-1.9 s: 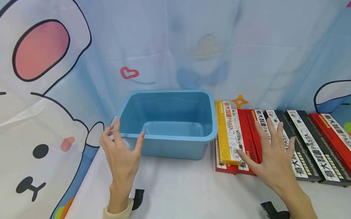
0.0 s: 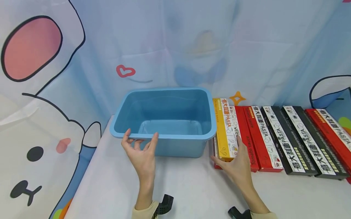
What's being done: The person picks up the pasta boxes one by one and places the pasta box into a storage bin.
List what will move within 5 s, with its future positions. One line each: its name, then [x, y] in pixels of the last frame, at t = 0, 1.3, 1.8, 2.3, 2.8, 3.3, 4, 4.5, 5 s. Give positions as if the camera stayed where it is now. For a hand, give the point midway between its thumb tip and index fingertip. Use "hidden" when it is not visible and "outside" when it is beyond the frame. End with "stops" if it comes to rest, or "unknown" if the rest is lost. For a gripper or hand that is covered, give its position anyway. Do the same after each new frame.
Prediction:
yellow pasta box: [226, 128] [228, 129] [240, 130] [241, 105] [205, 87] [180, 111] [168, 118] [165, 123] [166, 126]
right hand: [233, 144] [242, 146] [261, 150] [270, 131] [243, 106] [211, 113] [194, 115] [190, 119] [189, 123]

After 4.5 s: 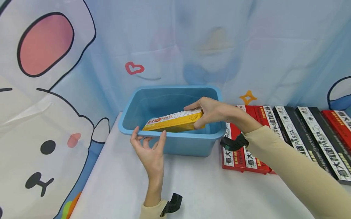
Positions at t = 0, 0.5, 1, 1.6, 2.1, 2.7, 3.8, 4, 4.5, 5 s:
yellow pasta box: [173, 122] [174, 125] [172, 125] [173, 125] [173, 126] [173, 127] [178, 130] stops
right hand: [198, 118] [198, 122] [197, 123] [197, 123] [199, 124] [200, 124] [219, 104] [238, 113] [246, 150] [245, 156]

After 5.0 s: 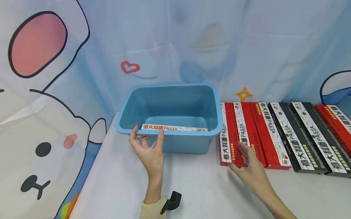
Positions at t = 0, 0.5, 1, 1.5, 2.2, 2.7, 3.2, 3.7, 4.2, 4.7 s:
red pasta box: [229, 133] [229, 133] [229, 132] [228, 131] [229, 132] [227, 132] [227, 132] [224, 134] [232, 136] [255, 125]
right hand: [242, 152] [241, 150] [234, 149] [233, 146] [234, 148] [234, 151] [233, 147] [237, 149] [245, 152] [268, 142]

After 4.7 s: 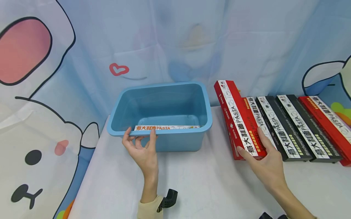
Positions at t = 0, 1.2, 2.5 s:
red pasta box: [240, 118] [181, 91] [158, 109]
right hand: [257, 135] [213, 101] [176, 103]

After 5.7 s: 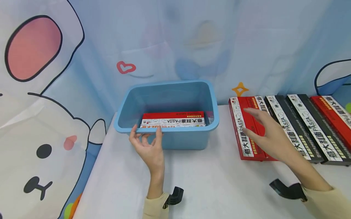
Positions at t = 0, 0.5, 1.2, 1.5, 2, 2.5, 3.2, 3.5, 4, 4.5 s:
red pasta box: [245, 126] [245, 126] [245, 126] [245, 126] [243, 126] [240, 125] [240, 125] [239, 127] [247, 123] [230, 99]
right hand: [252, 122] [259, 147] [260, 146] [260, 145] [254, 144] [252, 143] [251, 142] [254, 144] [266, 141] [259, 117]

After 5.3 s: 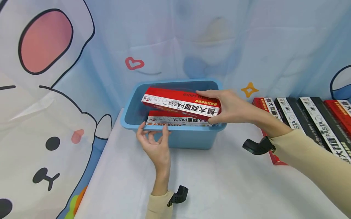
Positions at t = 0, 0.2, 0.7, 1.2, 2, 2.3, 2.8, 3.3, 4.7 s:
red pasta box: [181, 103] [177, 107] [178, 115] [175, 117] [174, 117] [174, 118] [177, 123] stops
right hand: [210, 107] [205, 110] [203, 114] [201, 116] [201, 117] [200, 115] [199, 103] [238, 108] [289, 143]

